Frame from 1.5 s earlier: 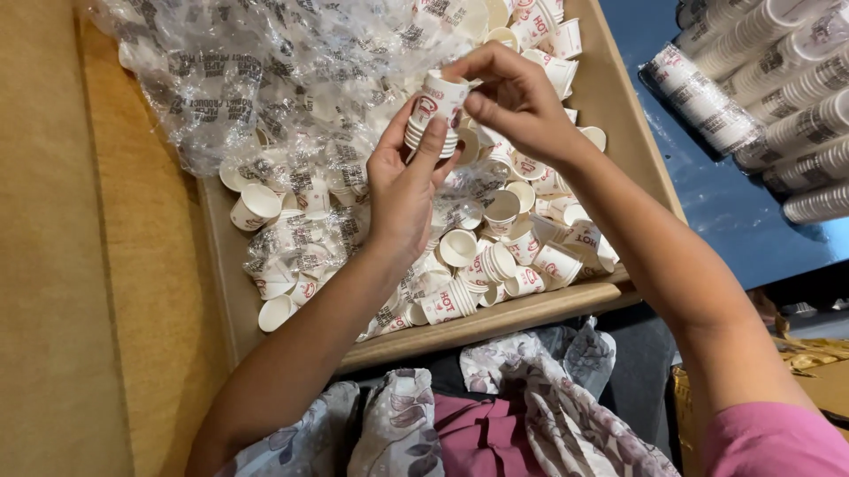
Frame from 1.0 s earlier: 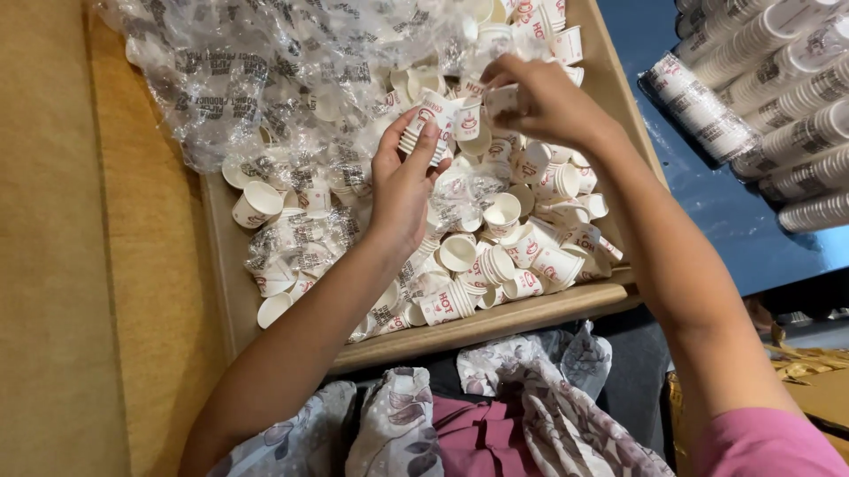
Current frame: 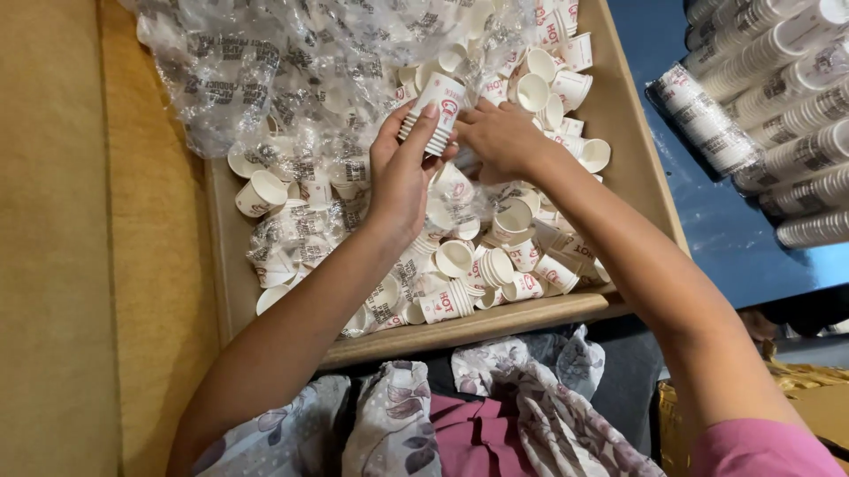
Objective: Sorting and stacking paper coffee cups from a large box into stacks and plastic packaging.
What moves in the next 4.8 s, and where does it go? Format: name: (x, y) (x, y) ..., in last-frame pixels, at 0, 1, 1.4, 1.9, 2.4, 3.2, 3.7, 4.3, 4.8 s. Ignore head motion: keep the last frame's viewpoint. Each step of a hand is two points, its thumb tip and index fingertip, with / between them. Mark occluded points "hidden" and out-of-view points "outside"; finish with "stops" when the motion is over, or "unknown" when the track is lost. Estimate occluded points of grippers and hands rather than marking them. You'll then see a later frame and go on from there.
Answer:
tall stack of paper cups: (432, 115) (438, 116) (450, 145) (398, 93) (448, 135) (395, 103) (405, 99) (467, 150) (484, 155)
short stack of paper cups: hidden (506, 44) (467, 79) hidden hidden hidden hidden hidden hidden
white printed paper cup: hidden hidden hidden hidden hidden hidden hidden (596, 29) (503, 107)
left hand: (430, 109)/(431, 103) (429, 112)/(443, 102) (456, 126)/(469, 135) (402, 78)/(406, 81) (464, 128)/(463, 135) (380, 80)/(403, 71) (399, 86)/(419, 83) (474, 139)/(479, 133) (495, 139)/(497, 122)
right hand: (483, 174)/(458, 144) (526, 44)/(502, 12) (477, 106)/(467, 35) (437, 152)/(428, 117) (514, 78)/(506, 50) (447, 243)/(414, 212) (464, 165)/(453, 112) (569, 40)/(607, 16) (535, 87)/(491, 67)

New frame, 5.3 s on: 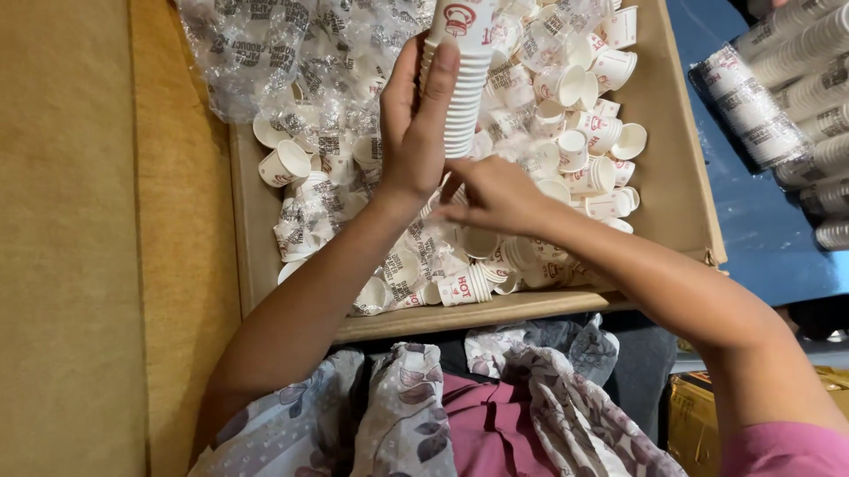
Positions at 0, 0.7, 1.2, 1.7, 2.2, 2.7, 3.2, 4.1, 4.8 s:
tall stack of paper cups: (455, 77) (468, 86) (495, 108) (469, 64) (489, 86) (493, 84) (491, 126) (445, 67) (515, 124)
short stack of paper cups: hidden (528, 63) outside (480, 9) hidden hidden hidden hidden hidden
short stack of paper cups: hidden hidden hidden hidden hidden (575, 36) (529, 65) (438, 9) hidden
left hand: (445, 60)/(466, 58) (462, 71)/(481, 66) (501, 98)/(498, 88) (471, 70)/outside (491, 83)/(466, 19) (495, 87)/(477, 21) (497, 126)/(479, 77) (466, 83)/(422, 27) (517, 157)/(500, 87)
right hand: (442, 209)/(440, 179) (520, 98)/(520, 36) (601, 12)/outside (525, 81)/(514, 60) (502, 127)/(491, 95) (590, 28)/(582, 5) (519, 68)/(513, 41) (481, 133)/(478, 103) (627, 15)/(585, 2)

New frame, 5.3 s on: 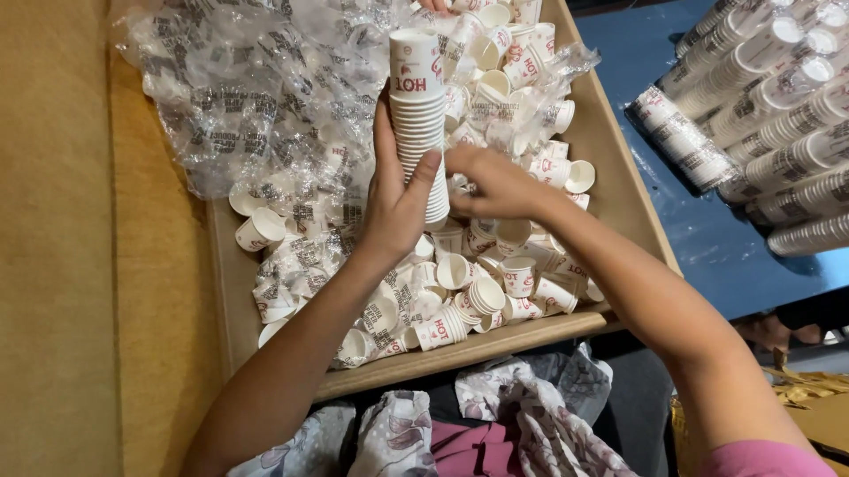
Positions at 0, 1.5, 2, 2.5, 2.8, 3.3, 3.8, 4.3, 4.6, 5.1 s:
tall stack of paper cups: (419, 129) (473, 185) (476, 199) (481, 203) (459, 185) (437, 139) (470, 164) (797, 145) (711, 186) (719, 182)
white printed paper cup: hidden (491, 86) (502, 94) (510, 91) (487, 117) (445, 100) (478, 134) hidden hidden hidden
left hand: (432, 149)/(384, 93) (475, 201)/(462, 143) (474, 210)/(468, 155) (476, 218)/(475, 159) (459, 195)/(446, 142) (448, 180)/(409, 126) (478, 207)/(445, 146) (488, 246)/(482, 184) (466, 251)/(475, 199) (476, 231)/(464, 216)
right hand: (449, 195)/(436, 172) (534, 87)/(530, 76) (521, 92)/(537, 90) (527, 93)/(548, 98) (524, 115)/(526, 102) (457, 205)/(444, 106) (470, 233)/(444, 183) (673, 203)/(699, 157) (652, 221)/(695, 198) (655, 214)/(699, 206)

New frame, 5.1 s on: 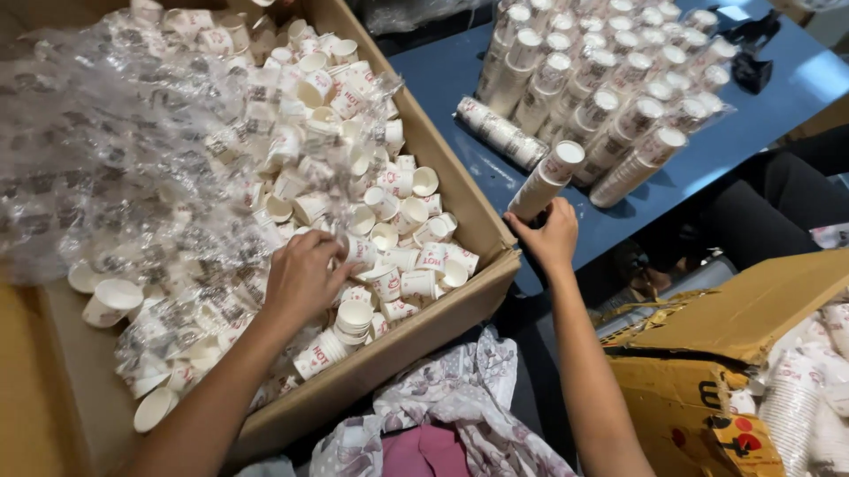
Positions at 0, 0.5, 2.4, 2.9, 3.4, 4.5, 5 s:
tall stack of paper cups: (545, 182) (538, 186) (548, 195) (549, 194) (548, 199) (543, 191) (543, 191)
clear printed plastic sleeve: hidden hidden hidden hidden (220, 128) (379, 149) (366, 166)
left hand: (351, 266)/(337, 254) (282, 211)/(252, 179) (138, 126)/(155, 115) (11, 37)/(20, 68) (51, 48)/(44, 50) (275, 107)/(298, 102) (299, 147)/(310, 137)
right hand: (506, 217)/(537, 203) (504, 216)/(533, 209) (509, 219)/(538, 211) (511, 219)/(540, 211) (515, 216)/(550, 199) (476, 182)/(461, 186) (469, 190)/(463, 192)

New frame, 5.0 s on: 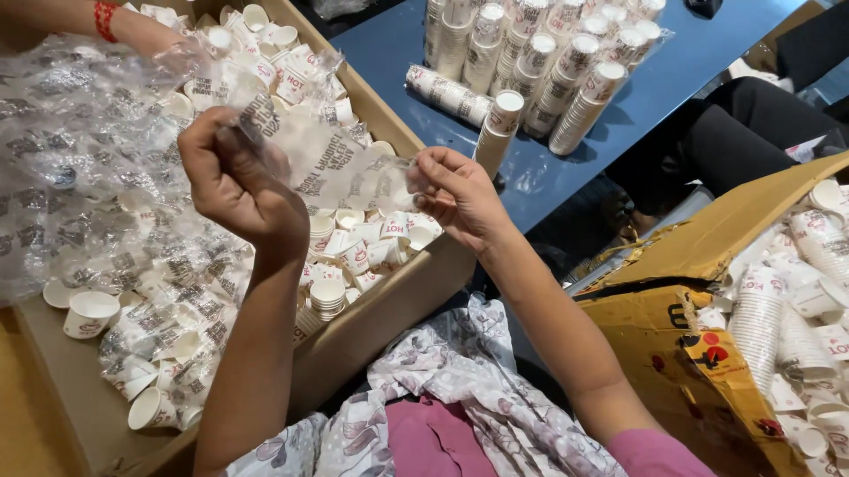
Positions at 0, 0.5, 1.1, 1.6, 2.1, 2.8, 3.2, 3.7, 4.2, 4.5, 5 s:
tall stack of paper cups: (496, 133) (496, 133) (496, 133) (496, 133) (511, 148) (559, 168) (580, 189) (583, 224) (645, 281) (621, 272) (607, 286)
clear printed plastic sleeve: (312, 148) (307, 170) (391, 85) (549, 57) (516, 64) (559, 145) (570, 184) (572, 230) (602, 290) (575, 281) (557, 291)
left hand: (229, 137)/(241, 124) (377, 196)/(402, 160) (436, 149)/(427, 134) (504, 118)/(514, 102) (483, 141)/(494, 118) (516, 199)/(522, 187) (521, 222)/(527, 196) (513, 231)/(535, 199) (523, 213)/(559, 184) (563, 220)/(567, 210) (554, 216)/(561, 209)
right hand: (427, 158)/(422, 161) (421, 161)/(418, 148) (467, 149)/(473, 139) (566, 100)/(572, 87) (531, 128)/(533, 108) (550, 186)/(550, 182) (551, 214)/(552, 207) (561, 208)/(541, 207) (596, 202)/(585, 205) (607, 193)/(600, 193) (609, 199)/(588, 203)

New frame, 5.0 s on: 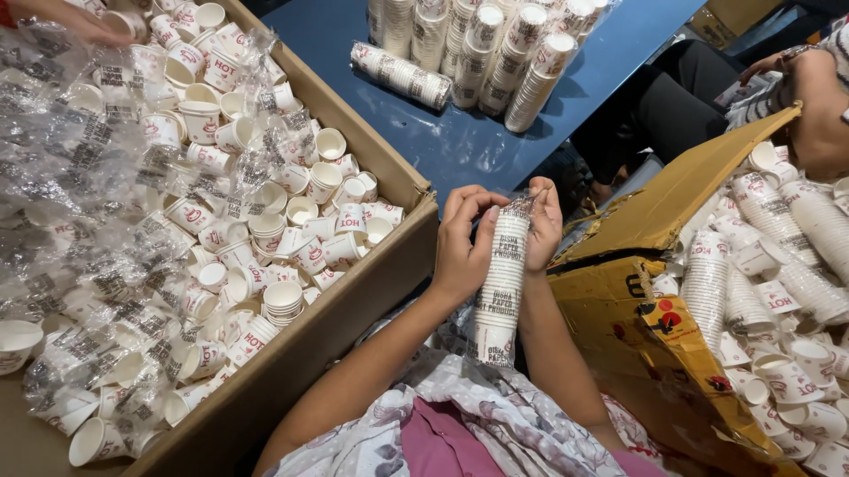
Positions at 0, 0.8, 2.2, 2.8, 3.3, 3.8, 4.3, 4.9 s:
tall stack of paper cups: (503, 285) (450, 318) (464, 293) (490, 255) (593, 200) (558, 86) stops
clear printed plastic sleeve: (503, 285) (454, 316) (468, 294) (492, 255) (593, 200) (558, 86) stops
left hand: (492, 210)/(500, 202) (499, 241)/(475, 262) (475, 217)/(465, 224) (417, 177)/(438, 213) (447, 177)/(455, 166) (276, 210)/(290, 198) (145, 224)/(150, 214) (129, 227)/(136, 220)
right hand: (549, 188)/(529, 194) (485, 189)/(486, 189) (485, 202)/(498, 190) (476, 228)/(499, 199) (528, 163)/(580, 146) (525, 131)/(551, 117) (513, 132)/(549, 116) (193, 168)/(142, 130)

